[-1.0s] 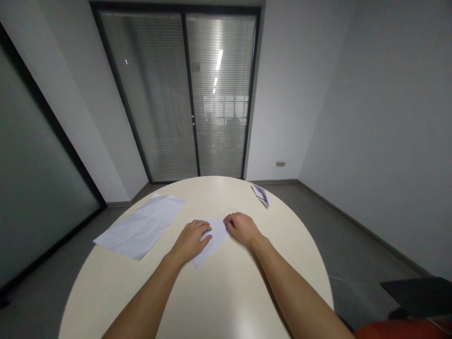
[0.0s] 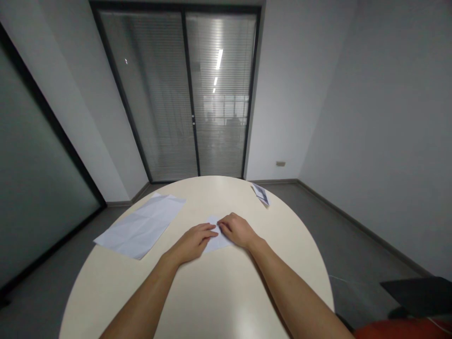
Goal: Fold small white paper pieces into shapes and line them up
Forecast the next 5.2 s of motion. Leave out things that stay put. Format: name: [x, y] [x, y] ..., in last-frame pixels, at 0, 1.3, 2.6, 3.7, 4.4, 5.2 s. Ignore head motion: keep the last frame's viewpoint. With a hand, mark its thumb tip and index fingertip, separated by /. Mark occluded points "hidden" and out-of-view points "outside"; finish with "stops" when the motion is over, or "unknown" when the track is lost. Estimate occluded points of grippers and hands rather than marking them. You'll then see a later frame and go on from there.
small folded white paper: [217, 236] [216, 235] [214, 227] [214, 231] [212, 231] [210, 237]
left hand: [209, 237]/[219, 235] [216, 248]/[219, 232] [211, 238]/[212, 228] [204, 231]/[209, 223] [203, 231]/[212, 230] [207, 232]/[210, 224]
right hand: [221, 225]/[217, 226] [222, 227]/[217, 225] [219, 235]/[217, 230] [226, 224]/[220, 218] [216, 235]/[217, 220] [220, 228]/[217, 230]

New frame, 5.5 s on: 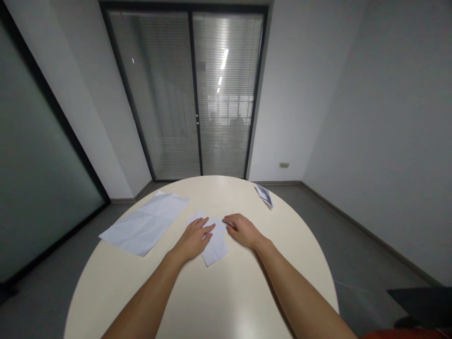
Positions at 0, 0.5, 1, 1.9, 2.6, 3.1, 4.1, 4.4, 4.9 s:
small folded white paper: [213, 239] [210, 237] [212, 227] [215, 222] [218, 218] [217, 217] [217, 227] [218, 230] [220, 232]
left hand: [210, 234]/[215, 225] [208, 232]/[216, 228] [218, 244]/[218, 233] [208, 233]/[211, 232] [205, 225]/[207, 226] [202, 220]/[202, 218] [199, 228]/[204, 220] [203, 234]/[215, 228] [210, 234]/[217, 230]
right hand: [229, 227]/[222, 222] [229, 228]/[221, 224] [227, 234]/[224, 232] [227, 228]/[223, 225] [230, 222]/[227, 221] [233, 214]/[233, 206] [236, 220]/[232, 213] [225, 225]/[218, 219] [227, 226]/[223, 221]

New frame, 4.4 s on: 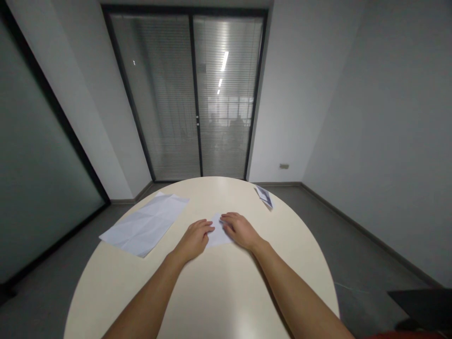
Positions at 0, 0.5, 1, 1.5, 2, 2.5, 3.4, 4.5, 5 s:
small folded white paper: [218, 232] [220, 233] [220, 232] [218, 230] [218, 229] [217, 229] [217, 230] [220, 224] [219, 222]
left hand: [204, 235]/[215, 229] [211, 236]/[217, 231] [206, 231]/[208, 225] [201, 229]/[201, 224] [200, 229]/[201, 223] [200, 229]/[200, 222] [201, 229]/[201, 228] [213, 238]/[213, 232] [211, 233]/[209, 229]
right hand: [225, 226]/[219, 221] [227, 227]/[223, 222] [234, 225]/[234, 218] [234, 226]/[236, 219] [235, 228]/[236, 223] [235, 228]/[236, 222] [235, 228]/[239, 233] [235, 222]/[235, 224] [232, 224]/[232, 225]

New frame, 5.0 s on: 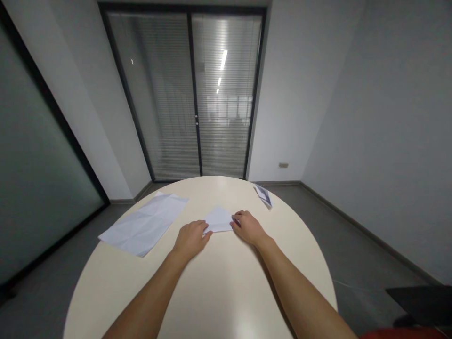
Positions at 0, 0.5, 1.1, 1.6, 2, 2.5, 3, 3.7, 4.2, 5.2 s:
small folded white paper: [219, 220] [219, 219] [218, 220] [217, 221] [217, 221] [217, 220] [217, 221] [214, 229] stops
left hand: [210, 232]/[209, 228] [209, 227]/[206, 226] [202, 224]/[203, 221] [199, 227]/[203, 220] [199, 228]/[204, 221] [204, 228]/[211, 227] [208, 228]/[210, 227] [210, 230]/[209, 223] [211, 234]/[210, 223] [217, 240]/[215, 231]
right hand: [232, 222]/[232, 224] [230, 231]/[231, 211] [236, 220]/[233, 210] [237, 221]/[234, 210] [238, 222]/[232, 213] [222, 231]/[217, 225] [223, 231]/[223, 217] [222, 234]/[217, 231] [221, 236]/[221, 217] [226, 226]/[221, 225]

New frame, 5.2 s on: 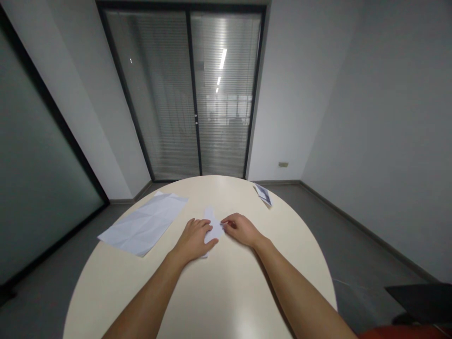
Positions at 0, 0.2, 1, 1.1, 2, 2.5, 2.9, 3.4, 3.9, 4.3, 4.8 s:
small folded white paper: [212, 231] [213, 228] [216, 223] stops
left hand: [216, 240]/[214, 230] [215, 239]/[214, 232] [214, 234]/[215, 233] [213, 236]/[215, 233] [205, 225]/[208, 221] [200, 224]/[199, 218] [198, 224]/[198, 222] [199, 225]/[199, 222] [198, 225]/[200, 222] [198, 226]/[201, 223] [201, 230]/[201, 226]
right hand: [225, 226]/[221, 225] [226, 226]/[220, 226] [223, 231]/[221, 231] [224, 229]/[223, 231] [229, 219]/[226, 216] [235, 217]/[231, 210] [235, 218]/[234, 213] [236, 218]/[235, 217] [236, 219]/[234, 219] [236, 219]/[234, 221] [232, 224]/[234, 226]

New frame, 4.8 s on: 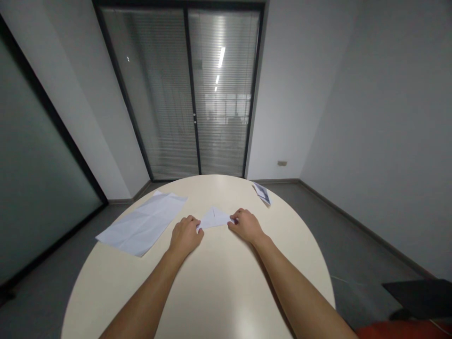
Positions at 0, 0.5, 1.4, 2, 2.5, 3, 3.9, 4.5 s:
right hand: [231, 223]/[233, 225] [230, 221]/[232, 225] [230, 222]/[227, 222] [234, 221]/[232, 221] [231, 221]/[234, 225] [230, 222]/[233, 223] [229, 221]/[230, 218] [238, 209]/[233, 206]

